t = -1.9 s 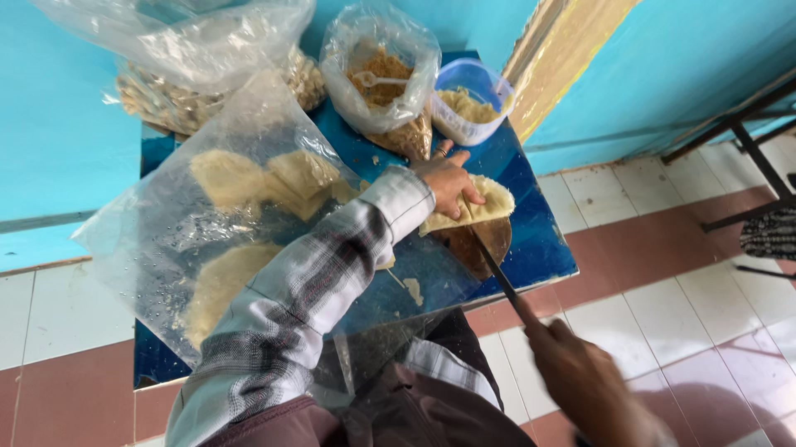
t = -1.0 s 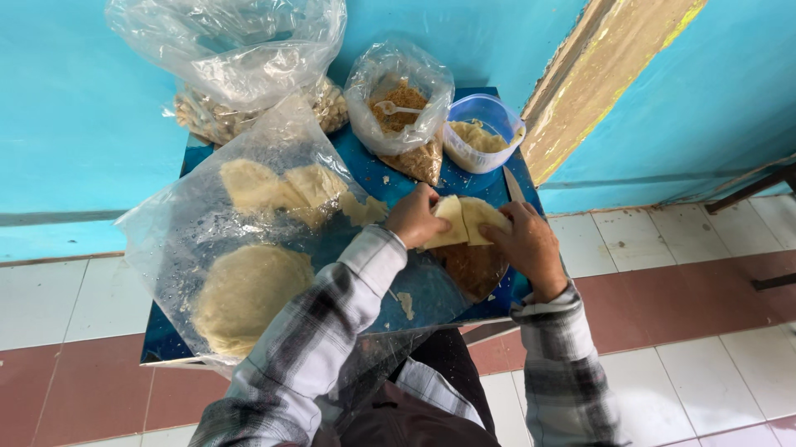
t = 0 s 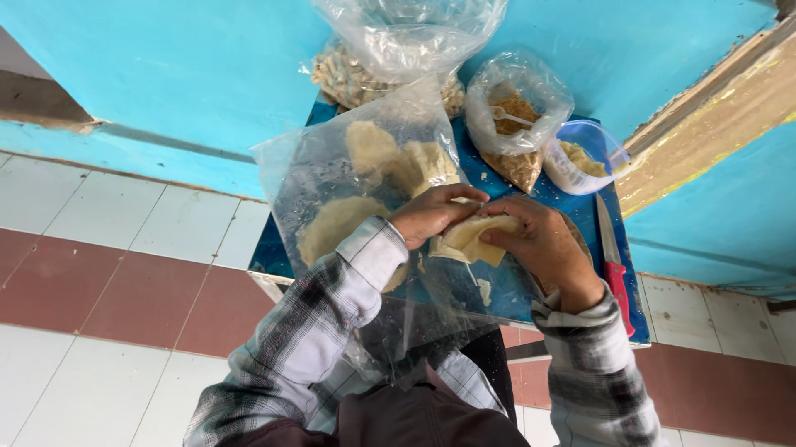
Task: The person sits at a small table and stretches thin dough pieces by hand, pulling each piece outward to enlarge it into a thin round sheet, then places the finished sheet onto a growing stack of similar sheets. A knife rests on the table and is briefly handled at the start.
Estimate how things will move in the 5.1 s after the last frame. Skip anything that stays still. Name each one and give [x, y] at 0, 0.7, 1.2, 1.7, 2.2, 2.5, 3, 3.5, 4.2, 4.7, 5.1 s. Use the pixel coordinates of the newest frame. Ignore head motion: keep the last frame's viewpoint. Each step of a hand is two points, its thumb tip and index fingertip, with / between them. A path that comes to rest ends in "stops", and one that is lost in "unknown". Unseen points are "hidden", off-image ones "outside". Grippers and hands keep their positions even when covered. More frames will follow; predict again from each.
stack of cut dough pieces: [476, 237] [463, 231] [462, 239] [512, 279] [543, 367] [498, 291] [410, 198] [299, 158] [324, 151] stops
large flat clear plastic bag: [367, 192] [367, 192] [367, 192] [367, 192] [378, 200] [378, 197] [376, 206] [378, 207] [388, 208] [397, 202] [396, 205]
stack of round dough sheets: [345, 236] [345, 236] [345, 236] [345, 236] [345, 236] [345, 236] [345, 236] [345, 236] [345, 236] [366, 253] [357, 256]
left hand: [480, 205]/[489, 201] [456, 233]/[446, 209] [459, 254]/[441, 234] [481, 328]/[461, 267] [474, 310]/[460, 303] [464, 262]/[470, 255] [519, 305]/[521, 289] [532, 312]/[521, 310] [366, 213]/[368, 191] [369, 183]/[359, 157] [377, 174]/[388, 168]
right hand: [483, 239]/[482, 211] [463, 233]/[476, 215] [463, 241]/[462, 219] [525, 297]/[520, 255] [575, 377]/[527, 327] [515, 305]/[495, 278] [429, 227]/[434, 195] [343, 170]/[340, 146] [404, 241]/[411, 217] [358, 224]/[359, 180] [353, 241]/[362, 201]

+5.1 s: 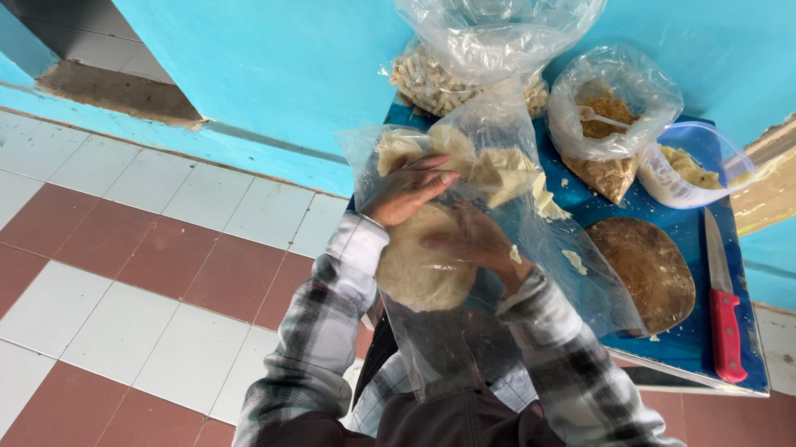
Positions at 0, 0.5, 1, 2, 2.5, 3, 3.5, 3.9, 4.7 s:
large flat clear plastic bag: [466, 209] [460, 211] [457, 225] [439, 222] stops
stack of round dough sheets: [425, 258] [447, 266] [567, 365] [449, 234] [449, 233] [450, 234] [448, 235] stops
torn dough scraps: [547, 201] [547, 201] [547, 201] [525, 229] [565, 200] stops
left hand: [450, 177]/[461, 171] [390, 190]/[367, 185] [363, 167]/[363, 167] [487, 295]/[486, 249] [472, 273]/[466, 247] [469, 265]/[466, 253] [470, 267]/[466, 257] [458, 274]/[454, 262] [444, 237]/[433, 227]
right hand: [421, 242]/[432, 203] [467, 244]/[474, 232] [619, 359]/[626, 328] [542, 225]/[542, 214] [555, 228]/[571, 213] [555, 251]/[558, 235] [557, 228]/[553, 218] [488, 250]/[484, 237] [464, 226]/[466, 219]

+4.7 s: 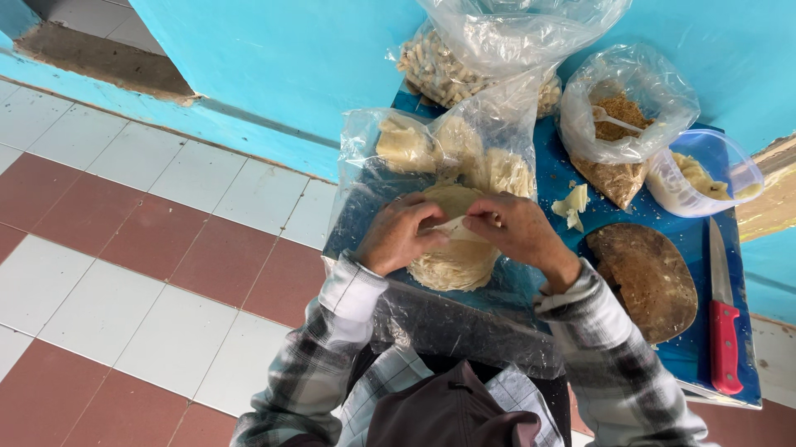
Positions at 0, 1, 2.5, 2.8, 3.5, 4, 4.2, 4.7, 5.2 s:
thin round dough sheet: [454, 226] [477, 160] [640, 269] [646, 269] [651, 282] stops
left hand: [446, 234]/[436, 223] [455, 151]/[448, 150] [605, 243]/[606, 234] [614, 250]/[606, 235] [564, 225]/[560, 221] [444, 270]/[440, 264] [456, 277]/[456, 261] [493, 252]/[478, 224] [488, 245]/[483, 236]
right hand: [468, 224]/[469, 217] [500, 152]/[497, 143] [628, 268]/[627, 260] [630, 280]/[629, 262] [562, 272]/[566, 252] [473, 270]/[472, 259] [494, 255]/[492, 242] [503, 253]/[497, 241] [503, 259]/[502, 249]

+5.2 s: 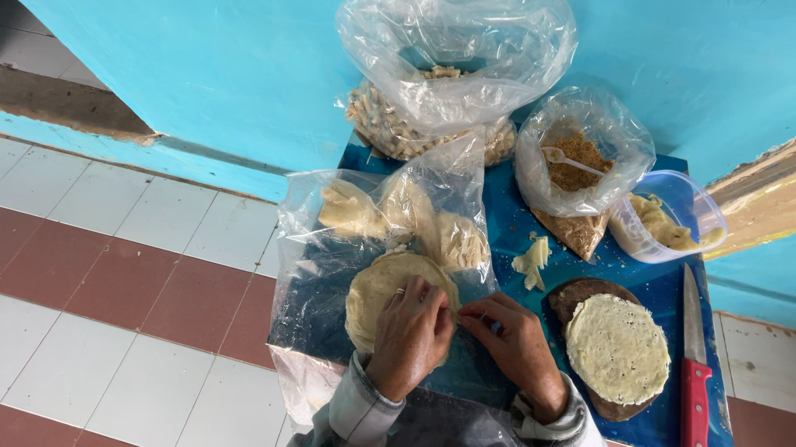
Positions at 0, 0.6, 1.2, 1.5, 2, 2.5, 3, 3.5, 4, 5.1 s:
thin round dough sheet: [399, 302] [400, 301] [399, 304] [401, 303] [400, 302] [402, 299] [392, 291] [381, 294] [352, 312] [433, 416]
left hand: [447, 312]/[441, 304] [440, 312]/[436, 309] [446, 314]/[438, 307] [435, 311]/[430, 307] [434, 310]/[427, 307] [426, 294]/[416, 299] [372, 283]/[374, 292] [368, 300]/[365, 303] [384, 320]/[339, 297] [443, 422]/[433, 397]
right hand: [466, 321]/[465, 310] [470, 318]/[468, 310] [465, 320]/[456, 305] [463, 324]/[454, 308] [462, 324]/[448, 307] [460, 336]/[439, 318] [462, 338]/[443, 322] [436, 296]/[415, 269] [358, 290]/[340, 291] [448, 307]/[398, 318]

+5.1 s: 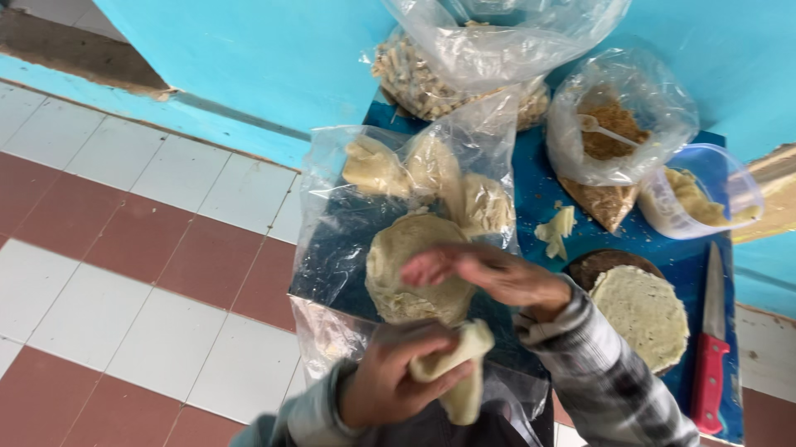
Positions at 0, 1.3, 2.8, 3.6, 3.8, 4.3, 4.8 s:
thin round dough sheet: [456, 366] [631, 320] [639, 318] stops
left hand: [462, 376]/[453, 352] [605, 295]/[662, 256] [429, 307]/[424, 303] [454, 247]/[446, 230] [464, 316]/[447, 295] [466, 308]/[456, 293] [444, 270]/[435, 268]
right hand: [475, 265]/[421, 275] [654, 317]/[663, 311] [483, 285]/[481, 272] [472, 283]/[476, 270] [476, 283]/[476, 268] [476, 284]/[474, 271] [466, 290]/[464, 276]

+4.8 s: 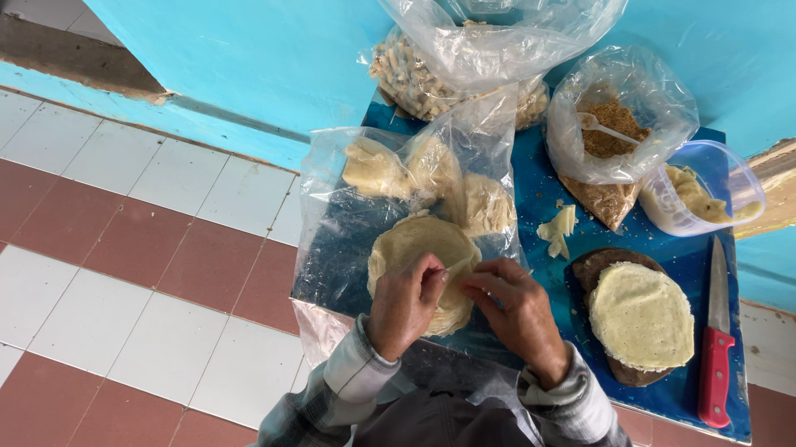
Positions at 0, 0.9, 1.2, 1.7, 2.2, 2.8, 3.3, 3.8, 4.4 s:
thin round dough sheet: [429, 266] [410, 256] [409, 268] [419, 286] [466, 305] [690, 337] [725, 276] [647, 313] [653, 310]
left hand: [445, 271]/[437, 269] [409, 265]/[402, 268] [434, 298]/[429, 287] [419, 284]/[415, 281] [451, 290]/[468, 275] [642, 333]/[640, 320] [656, 285]/[666, 281] [588, 340]/[600, 333] [602, 276]/[597, 265]
right hand: [468, 291]/[466, 277] [436, 257]/[447, 251] [398, 251]/[415, 235] [426, 270]/[421, 260] [474, 299]/[466, 283] [672, 339]/[678, 321] [729, 322]/[731, 311] [660, 373]/[655, 352] [609, 359]/[612, 344]

